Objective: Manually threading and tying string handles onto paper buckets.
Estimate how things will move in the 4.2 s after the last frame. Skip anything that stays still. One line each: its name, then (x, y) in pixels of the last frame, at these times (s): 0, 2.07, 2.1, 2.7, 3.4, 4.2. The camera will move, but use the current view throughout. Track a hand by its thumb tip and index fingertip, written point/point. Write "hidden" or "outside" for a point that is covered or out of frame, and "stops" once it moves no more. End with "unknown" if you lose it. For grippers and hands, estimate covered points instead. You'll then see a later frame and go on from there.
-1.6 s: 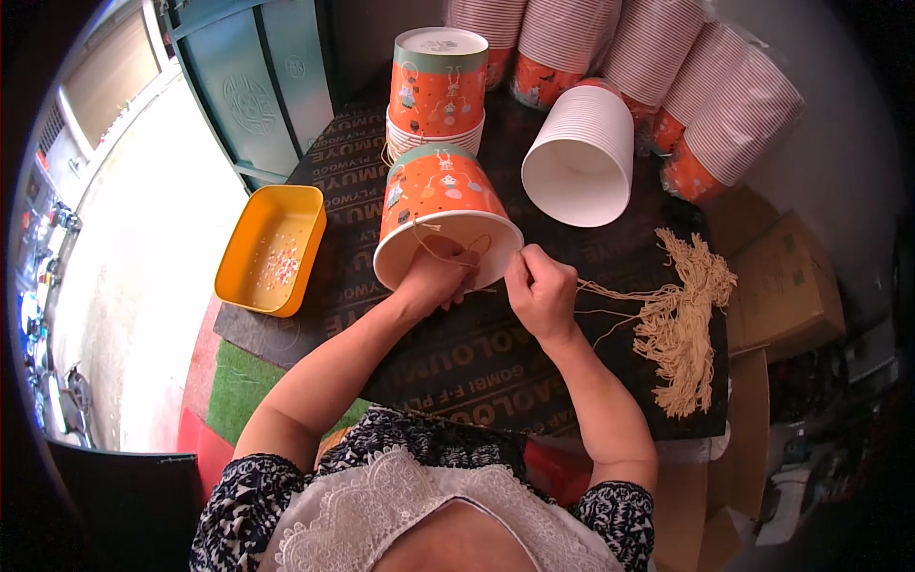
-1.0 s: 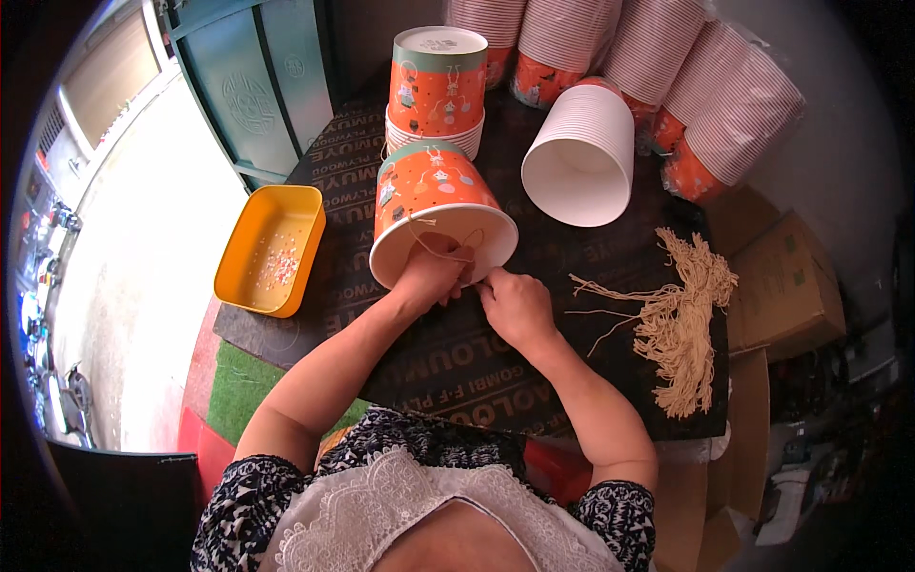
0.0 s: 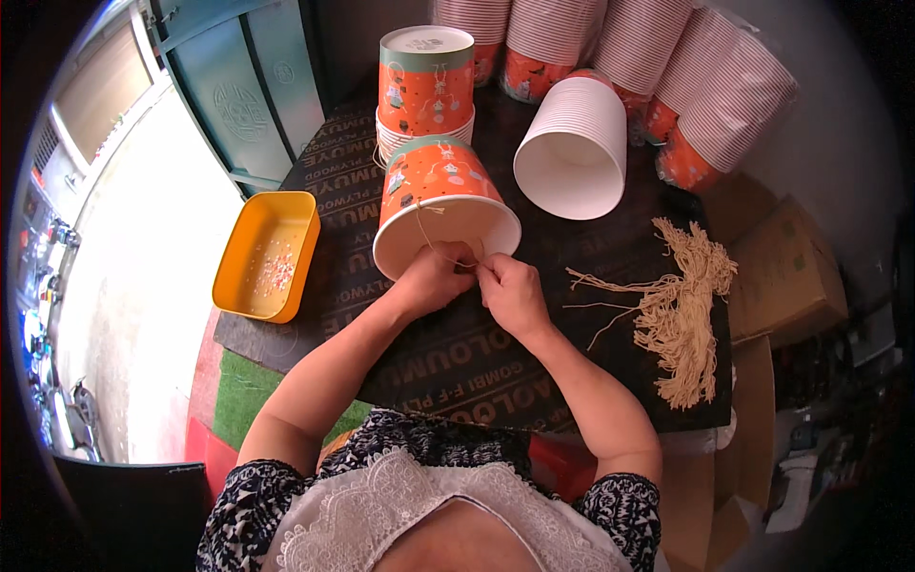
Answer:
tan string handle: (440, 253) (438, 278) stops
left hand: (475, 273)/(472, 272) (467, 261)/(467, 262) (467, 260)/(468, 260) (459, 257)/(466, 255) (458, 274)/(459, 272) (457, 272)/(460, 270)

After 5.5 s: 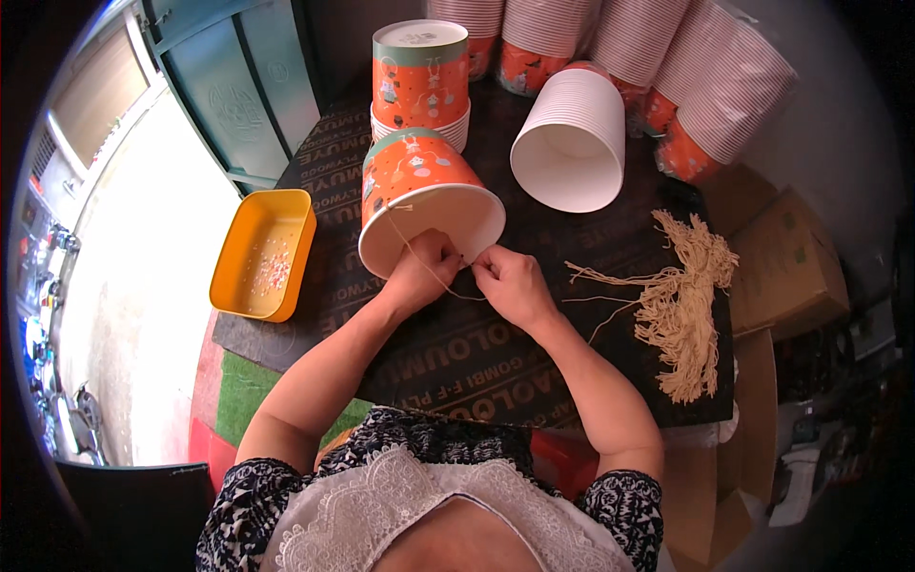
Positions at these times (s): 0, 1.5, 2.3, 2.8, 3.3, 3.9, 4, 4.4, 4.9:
orange Halloween paper bucket: (429, 202) (480, 169) (434, 175) (410, 137) (439, 119) (412, 104) (401, 99) (378, 100) (419, 127)
tan string handle: (436, 279) (505, 262) (516, 243) (448, 271) (544, 209) (501, 193) (500, 185) (435, 247) (460, 309)
left hand: (454, 258)/(452, 261) (378, 308)/(389, 300) (306, 227)/(404, 175) (286, 150)/(367, 110) (343, 91)/(405, 87) (335, 109)/(373, 93) (333, 104)/(354, 94) (303, 88)/(350, 79) (311, 119)/(369, 105)
right hand: (478, 265)/(481, 264) (522, 212)/(519, 240) (459, 256)/(464, 314) (472, 266)/(447, 268) (438, 263)/(454, 219) (401, 228)/(414, 233) (403, 215)/(421, 225) (474, 184)/(481, 177) (502, 150)/(509, 167)

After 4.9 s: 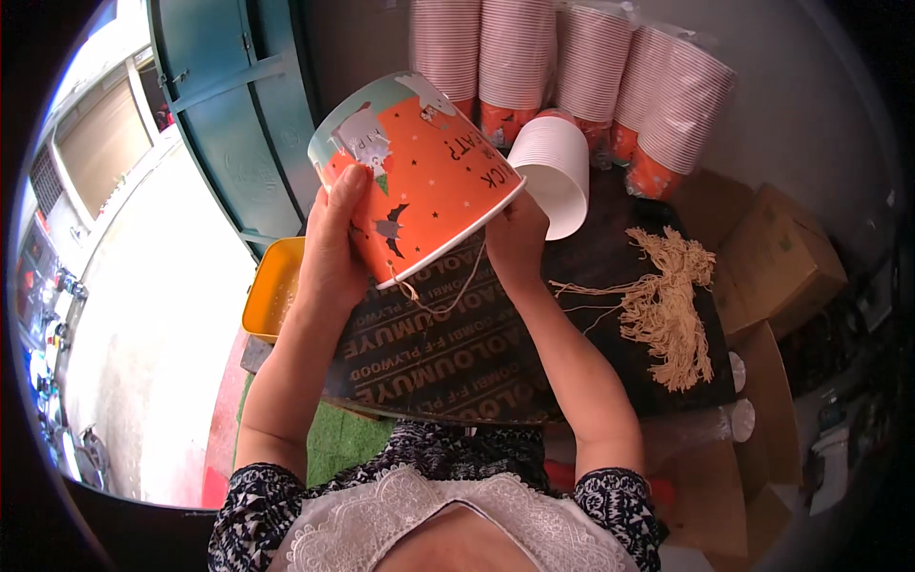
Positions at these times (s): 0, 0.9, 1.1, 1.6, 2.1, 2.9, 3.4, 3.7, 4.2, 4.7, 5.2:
orange Halloween paper bucket: (415, 176) (366, 176) (376, 179) (263, 141) (311, 108) (394, 86) (409, 107) (411, 116) (414, 126) stops
tan string handle: (455, 303) (421, 278) (405, 280) (313, 226) (353, 173) (391, 151) (411, 164) (414, 173) (406, 189) stops
left hand: (345, 167)/(379, 160) (312, 170)/(337, 162) (329, 174)/(330, 166) (251, 143)/(214, 143) (291, 105)/(274, 110) (378, 79)/(359, 74) (410, 107)/(365, 83) (414, 117)/(368, 90) (421, 131)/(372, 98) (421, 137)/(373, 103) (420, 140)/(373, 106)
right hand: (479, 191)/(487, 204) (457, 233)/(463, 211) (389, 279)/(398, 251) (471, 263)/(463, 257) (496, 272)/(489, 276) (474, 304)/(479, 306) stops

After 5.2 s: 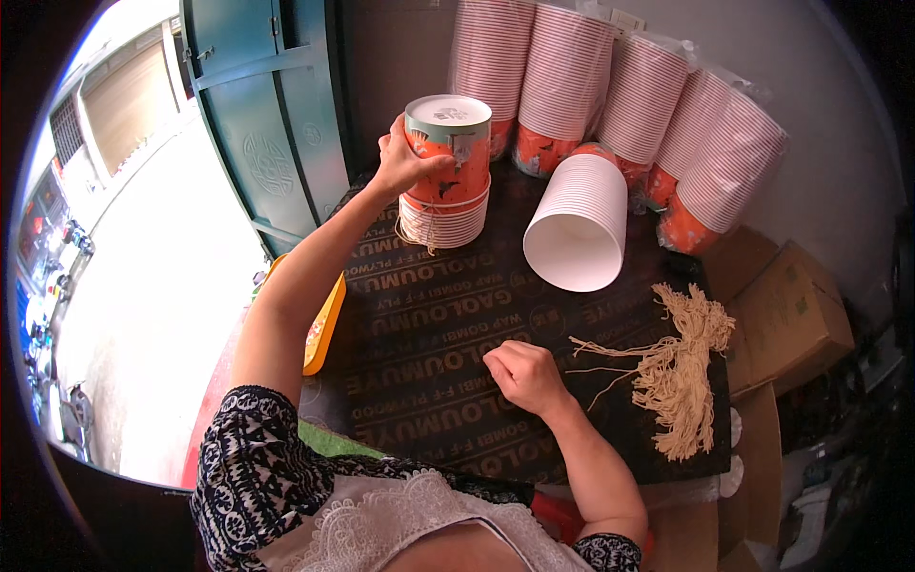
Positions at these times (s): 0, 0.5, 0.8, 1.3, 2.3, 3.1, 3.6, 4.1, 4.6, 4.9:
right hand: (489, 358)/(497, 363) (489, 358)/(497, 363) (488, 358)/(496, 362) (488, 358)/(490, 360) (485, 360)/(489, 362) (514, 329)/(517, 335) (607, 279)/(621, 273) (605, 275)/(612, 282) (605, 283)/(610, 290) (599, 288)/(601, 290)

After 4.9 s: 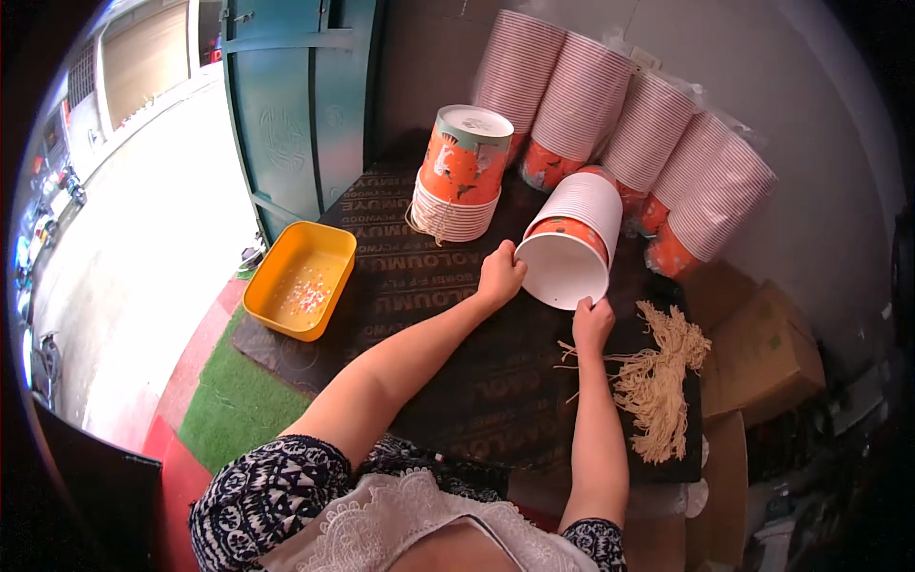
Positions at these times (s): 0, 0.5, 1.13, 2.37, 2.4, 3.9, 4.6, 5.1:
orange Halloween paper bucket: (563, 263) (560, 283) (525, 279) (511, 285) (512, 288) (493, 295) stops
tan string handle: hidden hidden hidden hidden hidden (495, 380) (505, 353) (504, 337)
left hand: (520, 261)/(513, 259) (507, 294)/(501, 296) (456, 263)/(474, 234) (450, 286)/(448, 229) (453, 286)/(452, 245) (433, 282)/(428, 289) (445, 285)/(440, 289) (493, 297)/(510, 291)
right hand: (589, 297)/(590, 299) (581, 316)/(577, 326) (567, 298)/(559, 327) (548, 307)/(534, 337) (547, 306)/(533, 336) (497, 386)/(509, 379) (504, 360)/(516, 364) (504, 343)/(515, 346)

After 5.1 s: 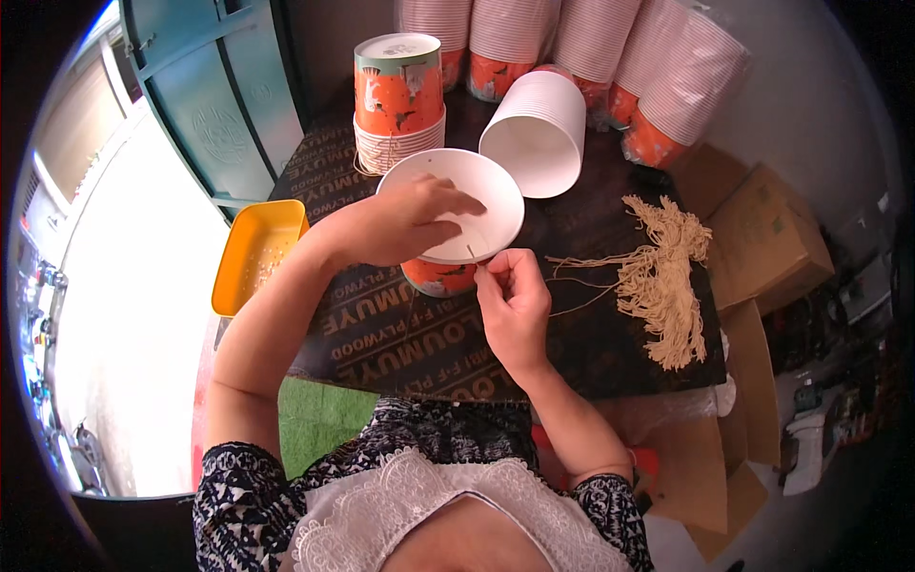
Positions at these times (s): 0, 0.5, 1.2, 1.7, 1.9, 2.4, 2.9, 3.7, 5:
orange Halloween paper bucket: (452, 219) (448, 219) (424, 226) (424, 202) (423, 206) (433, 198) (438, 201) (435, 201) (443, 199)
tan string handle: (478, 263) (492, 271) (473, 262) (460, 251) (455, 256) (466, 256) (469, 253) (471, 254) (472, 246)
left hand: (451, 223)/(470, 211) (465, 254)/(456, 260) (453, 245)/(443, 247) (455, 247)/(456, 239) (449, 259)/(440, 257) (452, 256)/(446, 257) (463, 243)/(459, 250) (463, 246)/(461, 258) (466, 251)/(465, 257)
right hand: (479, 271)/(492, 271) (480, 265)/(490, 263) (470, 271)/(482, 240) (471, 255)/(479, 253) (474, 259)/(474, 257) (477, 262)/(476, 258) (474, 263)/(479, 259) (478, 261)/(482, 251) (482, 250)/(483, 243)

